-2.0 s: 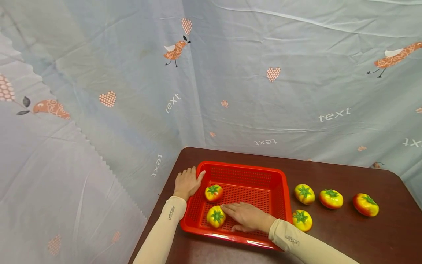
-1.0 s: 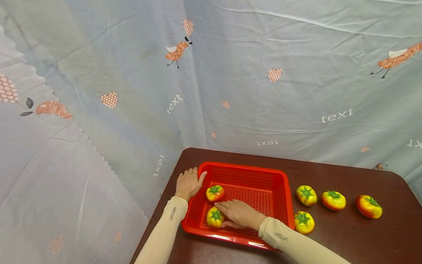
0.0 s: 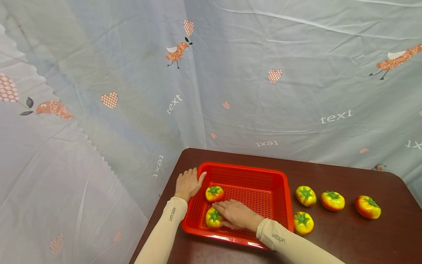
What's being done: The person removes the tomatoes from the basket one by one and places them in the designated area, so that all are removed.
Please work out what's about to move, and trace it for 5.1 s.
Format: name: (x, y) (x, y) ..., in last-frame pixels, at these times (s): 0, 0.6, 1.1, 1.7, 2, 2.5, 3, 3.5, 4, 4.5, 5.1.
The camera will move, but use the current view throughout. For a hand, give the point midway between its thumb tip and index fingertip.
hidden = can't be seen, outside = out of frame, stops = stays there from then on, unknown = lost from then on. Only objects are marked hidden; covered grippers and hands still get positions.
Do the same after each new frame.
yellow-red tomato: (214, 218) (219, 203) (240, 188) (265, 179) (279, 175) (307, 178) (328, 190) (338, 207) (340, 226) (338, 229) (339, 229)
right hand: (207, 213) (214, 200) (234, 186) (259, 178) (274, 175) (301, 178) (320, 190) (330, 206) (332, 225) (330, 227) (328, 227)

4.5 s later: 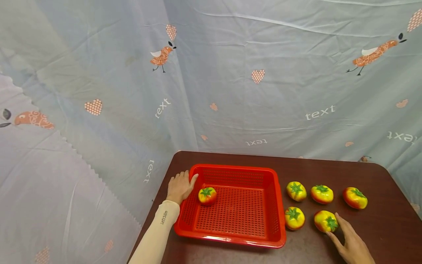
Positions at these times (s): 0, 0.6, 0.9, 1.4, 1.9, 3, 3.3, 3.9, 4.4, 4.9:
right hand: (320, 220) (318, 221) (318, 221) (318, 219) (318, 218) (321, 216) (321, 203) (294, 170) (264, 165) (240, 171)

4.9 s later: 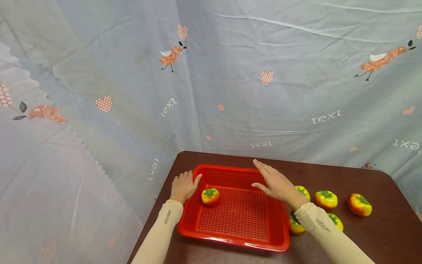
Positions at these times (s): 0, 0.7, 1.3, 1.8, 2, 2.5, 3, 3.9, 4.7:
yellow-red tomato: (210, 197) (210, 197) (210, 197) (210, 197) (210, 197) (210, 197) (211, 195) (221, 185) (238, 174)
right hand: (244, 173) (219, 175) (206, 181) (203, 188) (202, 191) (202, 195) (203, 194) (213, 184) (231, 173)

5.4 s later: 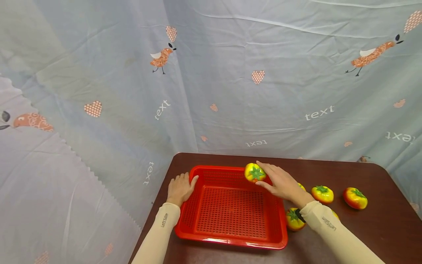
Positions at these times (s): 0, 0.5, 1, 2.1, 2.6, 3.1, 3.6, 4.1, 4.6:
yellow-red tomato: (255, 173) (275, 175) (302, 177) (373, 204) (374, 219) (367, 222) stops
right hand: (247, 172) (268, 176) (294, 178) (368, 201) (368, 215) (362, 219) stops

